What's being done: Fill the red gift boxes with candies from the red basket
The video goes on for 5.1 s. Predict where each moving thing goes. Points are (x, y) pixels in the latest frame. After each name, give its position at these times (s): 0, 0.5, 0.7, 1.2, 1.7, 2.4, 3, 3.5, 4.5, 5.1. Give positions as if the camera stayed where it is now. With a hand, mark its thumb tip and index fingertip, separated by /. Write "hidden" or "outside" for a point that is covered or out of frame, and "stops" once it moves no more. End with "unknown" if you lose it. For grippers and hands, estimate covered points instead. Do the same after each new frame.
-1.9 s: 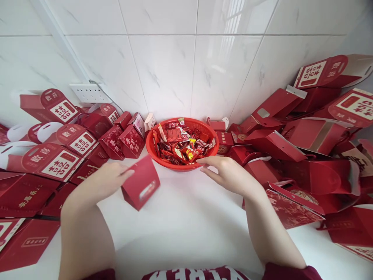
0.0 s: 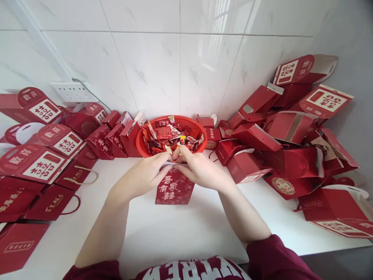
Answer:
red floral gift box: (175, 186) (182, 186) (181, 188) (173, 175) (173, 176) (174, 175) (171, 167) (169, 158) stops
left hand: (170, 166)/(170, 168) (168, 175)/(176, 177) (173, 181)/(175, 178) (161, 180)/(166, 172) (165, 178)/(168, 170) (165, 178)/(168, 171) (189, 200)/(187, 153) (189, 193)/(192, 182) (188, 192)/(194, 166) (173, 185)/(192, 159)
right hand: (178, 166)/(175, 162) (187, 185)/(176, 173) (187, 200)/(171, 172) (191, 144)/(186, 143) (182, 141)/(184, 138) (183, 153)/(177, 150) (197, 145)/(197, 178) (166, 173)/(181, 193) (158, 182)/(176, 194) (165, 173)/(180, 192)

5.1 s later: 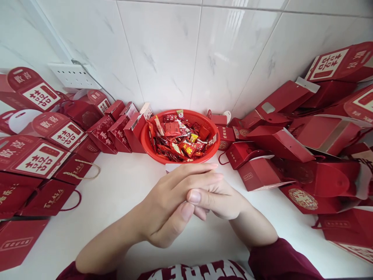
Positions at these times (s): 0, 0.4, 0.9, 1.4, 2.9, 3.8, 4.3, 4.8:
red floral gift box: (173, 167) (179, 176) (183, 183) (181, 201) (186, 182) (189, 180) (190, 175) (191, 183)
yellow wrapped peanut candy: hidden hidden (192, 137) (197, 137) (227, 150) (228, 151) (226, 150) (210, 172)
left hand: (192, 206)/(222, 176) (187, 189)/(212, 167) (178, 182)/(186, 175) (174, 218)/(193, 192) (174, 177)/(162, 188) (182, 165)/(177, 167) (187, 183)/(193, 167) (186, 198)/(195, 173)
right hand: (187, 196)/(202, 218) (189, 182)/(196, 201) (194, 135)/(192, 131) (200, 138)/(199, 134) (227, 162)/(243, 157) (230, 161)/(244, 157) (229, 159)/(241, 155) (224, 174)/(221, 170)

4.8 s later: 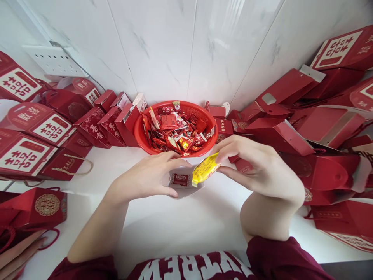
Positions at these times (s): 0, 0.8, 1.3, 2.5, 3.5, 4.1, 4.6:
red floral gift box: (185, 179) (181, 184) (186, 190) (171, 177) (174, 193) (179, 188) (179, 187)
yellow wrapped peanut candy: (206, 169) (186, 184) (186, 184) (186, 184) (186, 184) hidden hidden
left hand: (180, 195)/(190, 169) (172, 199)/(187, 171) (174, 203)/(192, 181) (162, 160)/(157, 174) (176, 207)/(184, 180) (175, 185)/(176, 186) (176, 177)/(175, 182)
right hand: (220, 170)/(217, 167) (199, 170)/(187, 173) (220, 140)/(215, 142) (177, 142)/(169, 134) (190, 194)/(183, 164) (188, 197)/(176, 172) (187, 183)/(181, 177)

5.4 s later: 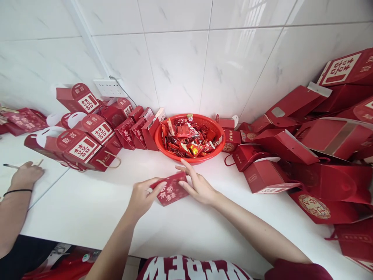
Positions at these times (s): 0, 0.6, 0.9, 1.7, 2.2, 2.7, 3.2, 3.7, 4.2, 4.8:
red floral gift box: (172, 189) (119, 152) (120, 147) (117, 144) stops
plain red gift box with window: (286, 146) (286, 146) (286, 146) (273, 138) (256, 116) (192, 182) (203, 176) (200, 177) (195, 174) (194, 173)
left hand: (162, 182)/(164, 182) (113, 147)/(106, 147) (112, 143)/(106, 142) (189, 156)/(191, 148) (182, 149)/(184, 146) (190, 169)/(197, 152) (194, 169)/(200, 159) (201, 165)/(201, 172) (185, 163)/(191, 164) (177, 163)/(193, 161)
right hand: (182, 183)/(180, 162) (181, 193)/(175, 189) (181, 192)/(175, 188) (282, 143)/(292, 134) (311, 128)/(288, 129) (210, 168)/(207, 175) (213, 163)/(202, 160) (209, 164)/(203, 169) (206, 164)/(206, 167) (208, 162)/(202, 162)

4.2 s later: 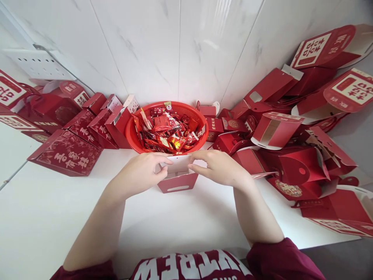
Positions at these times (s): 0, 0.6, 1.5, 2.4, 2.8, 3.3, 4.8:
red and white wrapped candy: hidden hidden hidden (185, 131) (189, 131) (175, 148) hidden
left hand: (165, 168)/(173, 166) (155, 168)/(175, 162) (161, 167)/(176, 163) (171, 189)/(178, 166) (174, 189)/(181, 165) stops
right hand: (190, 165)/(191, 168) (192, 162)/(186, 163) (189, 129)/(184, 123) (183, 135)/(180, 129) (186, 134)/(192, 130) (180, 154)/(195, 150) (179, 130)/(179, 134)

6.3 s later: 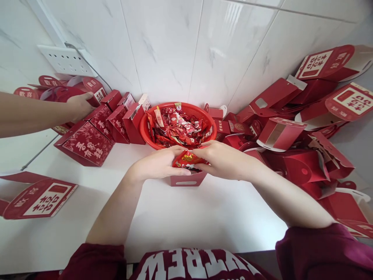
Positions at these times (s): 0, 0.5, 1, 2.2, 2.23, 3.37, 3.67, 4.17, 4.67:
plain red gift box with window: (188, 174) (188, 174) (191, 172) (189, 167) (189, 167) (197, 171) (197, 169) (190, 160) hidden
red and gold snack packet: (189, 159) (190, 165) hidden hidden hidden (195, 175) hidden hidden hidden
flat red snack packet: hidden hidden hidden (169, 123) (170, 122) (222, 148) (187, 170) stops
left hand: (192, 173)/(196, 156) (186, 179)/(193, 160) (183, 180)/(193, 160) (185, 162)/(191, 160) (185, 162)/(190, 160) (194, 185)/(201, 163) (194, 182)/(202, 161) (189, 173)/(195, 152) unknown
right hand: (199, 164)/(193, 165) (202, 161)/(201, 170) (192, 171)/(185, 171) (169, 130)/(164, 121) (170, 129)/(166, 122) (229, 142)/(216, 137) (204, 157)/(196, 156) (211, 133)/(204, 137) (192, 138)/(185, 128)

